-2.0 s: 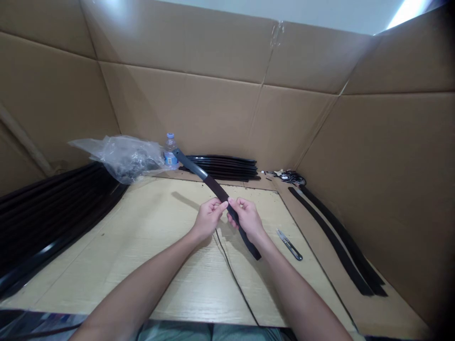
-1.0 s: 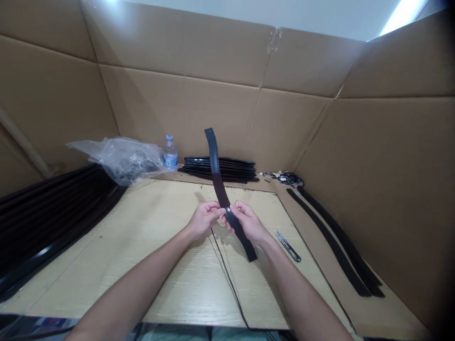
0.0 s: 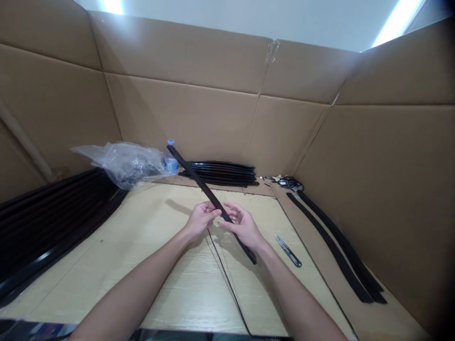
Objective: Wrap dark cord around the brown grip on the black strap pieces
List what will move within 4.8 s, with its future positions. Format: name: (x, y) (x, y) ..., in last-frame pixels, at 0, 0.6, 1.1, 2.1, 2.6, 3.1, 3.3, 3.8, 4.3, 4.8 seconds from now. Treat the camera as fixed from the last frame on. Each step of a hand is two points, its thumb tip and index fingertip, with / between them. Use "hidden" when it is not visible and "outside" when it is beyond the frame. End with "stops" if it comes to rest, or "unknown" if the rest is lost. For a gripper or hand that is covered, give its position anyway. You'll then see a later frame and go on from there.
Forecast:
left hand: (222, 211)/(219, 210) (217, 205)/(210, 210) (219, 208)/(213, 217) (218, 207)/(210, 217) (219, 208)/(212, 218) (219, 208)/(213, 220) (219, 209)/(213, 219) (221, 210)/(215, 221) stops
right hand: (220, 225)/(222, 207) (226, 214)/(222, 212) (226, 222)/(229, 217) (223, 220)/(220, 213) (226, 216)/(227, 214) (223, 218)/(224, 212) (225, 214)/(223, 213) (224, 219)/(228, 216) (220, 224)/(219, 213) (223, 217)/(222, 211)

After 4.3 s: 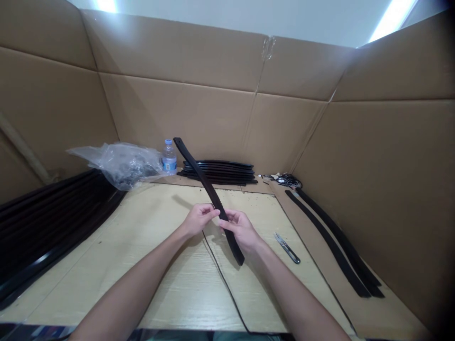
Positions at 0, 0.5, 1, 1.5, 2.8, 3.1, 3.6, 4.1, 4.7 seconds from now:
left hand: (220, 211)/(213, 220) (220, 212)/(216, 219) (220, 211)/(216, 222) (220, 212)/(212, 220) (220, 212)/(214, 222) (221, 212)/(221, 216) (226, 214)/(224, 217) (227, 212)/(226, 216) (222, 209)/(216, 215)
right hand: (218, 223)/(217, 213) (221, 216)/(220, 210) (221, 217)/(226, 215) (217, 222)/(219, 208) (220, 219)/(226, 217) (218, 220)/(220, 207) (220, 218)/(226, 215) (228, 206)/(228, 220) (229, 206)/(228, 217)

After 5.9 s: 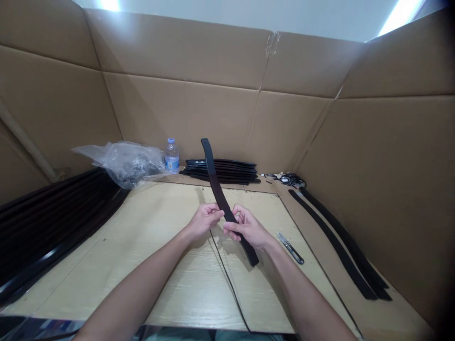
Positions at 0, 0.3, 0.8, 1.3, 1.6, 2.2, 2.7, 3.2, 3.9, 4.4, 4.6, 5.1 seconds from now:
curved black strap with brown grip: (221, 200) (219, 197) (215, 197) (215, 197) (217, 200) (211, 194) (214, 199) (218, 197) (215, 194) (217, 199) (219, 194) (214, 192)
left hand: (225, 212)/(224, 217) (222, 208)/(216, 215) (224, 209)/(221, 212) (221, 207)/(215, 212) (222, 210)/(216, 214) (222, 209)/(219, 209) (218, 204)/(212, 212) (223, 212)/(218, 215) (222, 210)/(216, 214) (223, 211)/(216, 214) (223, 212)/(216, 216) (225, 213)/(225, 211)
right hand: (225, 225)/(234, 219) (226, 216)/(232, 215) (219, 224)/(222, 209) (225, 212)/(223, 212) (219, 224)/(220, 215) (222, 218)/(221, 208) (226, 211)/(224, 213) (226, 225)/(232, 217) (223, 217)/(227, 214) (220, 223)/(221, 215) (223, 221)/(230, 216) (221, 220)/(222, 214)

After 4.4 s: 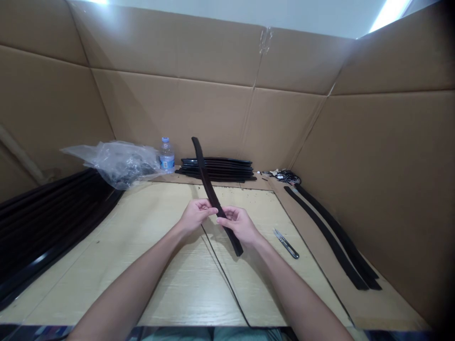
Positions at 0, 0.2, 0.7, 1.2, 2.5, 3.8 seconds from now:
left hand: (219, 210)/(211, 213) (219, 210)/(212, 215) (221, 211)/(221, 209) (224, 211)/(223, 213) (222, 210)/(217, 215) (221, 208)/(216, 215)
right hand: (216, 221)/(217, 213) (219, 219)/(226, 214) (217, 218)/(218, 212) (226, 205)/(226, 215) (225, 209)/(227, 215) (219, 212)/(222, 214)

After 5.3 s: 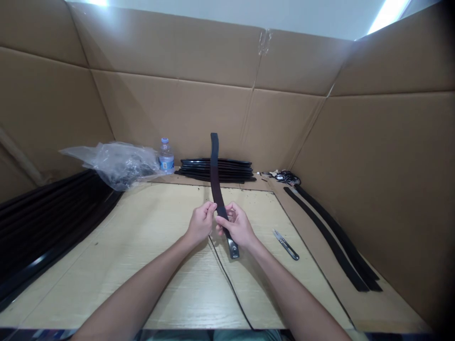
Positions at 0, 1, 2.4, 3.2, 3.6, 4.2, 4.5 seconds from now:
curved black strap with brown grip: (217, 194) (218, 194) (213, 192) (211, 187) (207, 186) (212, 191) (214, 192)
right hand: (217, 217)/(224, 213) (226, 206)/(228, 214) (222, 211)/(223, 209) (224, 210)/(227, 214) (219, 217)/(218, 208) (227, 207)/(228, 216) (227, 206)/(227, 217)

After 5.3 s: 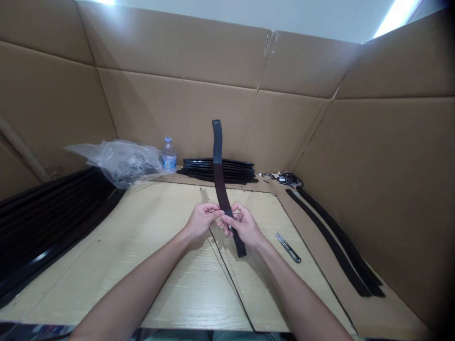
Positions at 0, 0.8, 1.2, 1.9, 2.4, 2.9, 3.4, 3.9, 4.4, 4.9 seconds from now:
curved black strap with brown grip: (221, 190) (223, 192) (219, 188) (215, 189) (216, 191) (216, 190) (220, 196) (211, 188) (211, 190) (215, 188)
left hand: (226, 213)/(223, 218) (227, 209)/(224, 216) (225, 206)/(219, 215) (227, 211)/(222, 214) (224, 210)/(225, 214) (222, 206)/(217, 214) stops
right hand: (225, 215)/(231, 216) (228, 206)/(230, 216) (230, 206)/(229, 214) (222, 213)/(222, 207) (220, 217)/(220, 205) (226, 211)/(226, 210) (222, 221)/(227, 214) (221, 219)/(221, 207) (225, 213)/(224, 207) (224, 216)/(229, 214)

